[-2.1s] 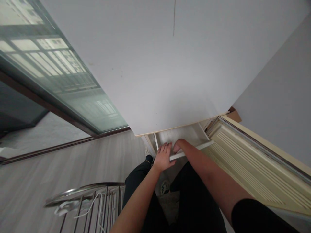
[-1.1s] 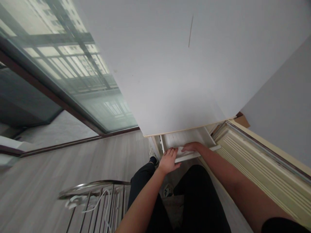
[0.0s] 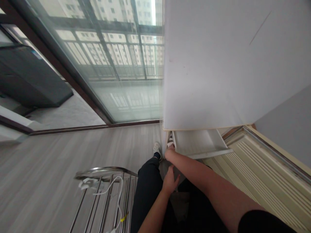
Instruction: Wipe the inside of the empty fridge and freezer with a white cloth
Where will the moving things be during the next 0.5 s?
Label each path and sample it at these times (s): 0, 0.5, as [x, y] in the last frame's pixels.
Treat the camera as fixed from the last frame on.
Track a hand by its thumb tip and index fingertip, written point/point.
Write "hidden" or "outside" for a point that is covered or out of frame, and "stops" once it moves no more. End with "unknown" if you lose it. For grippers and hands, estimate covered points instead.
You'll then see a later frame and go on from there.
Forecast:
white cloth: [170, 152] [170, 165]
left hand: [178, 176]/[175, 165] [172, 169]/[171, 167]

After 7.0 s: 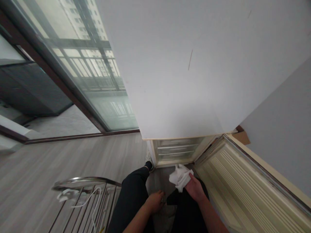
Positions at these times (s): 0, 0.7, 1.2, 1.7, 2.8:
white cloth: [181, 177] [185, 195] stops
white plastic freezer drawer: [176, 151] [179, 150] [180, 149] hidden [182, 161]
left hand: [165, 204]/[168, 195] [170, 146]/[171, 148] [176, 146]/[176, 150] unknown
right hand: [188, 172]/[183, 172] [194, 181]/[187, 184] [192, 179]/[186, 183] stops

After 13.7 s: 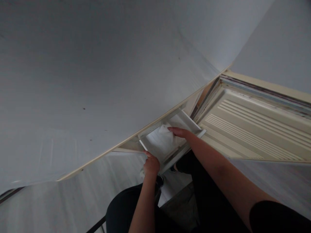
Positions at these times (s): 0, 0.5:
white cloth: [180, 118] [192, 110]

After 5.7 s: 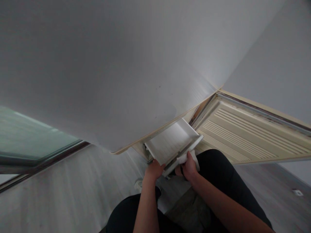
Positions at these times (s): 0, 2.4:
white cloth: [190, 159] [182, 134]
white plastic freezer drawer: [173, 145] [168, 135]
left hand: [164, 164]/[157, 159] [184, 139]/[184, 136]
right hand: [189, 151]/[186, 149] [182, 141]/[178, 134]

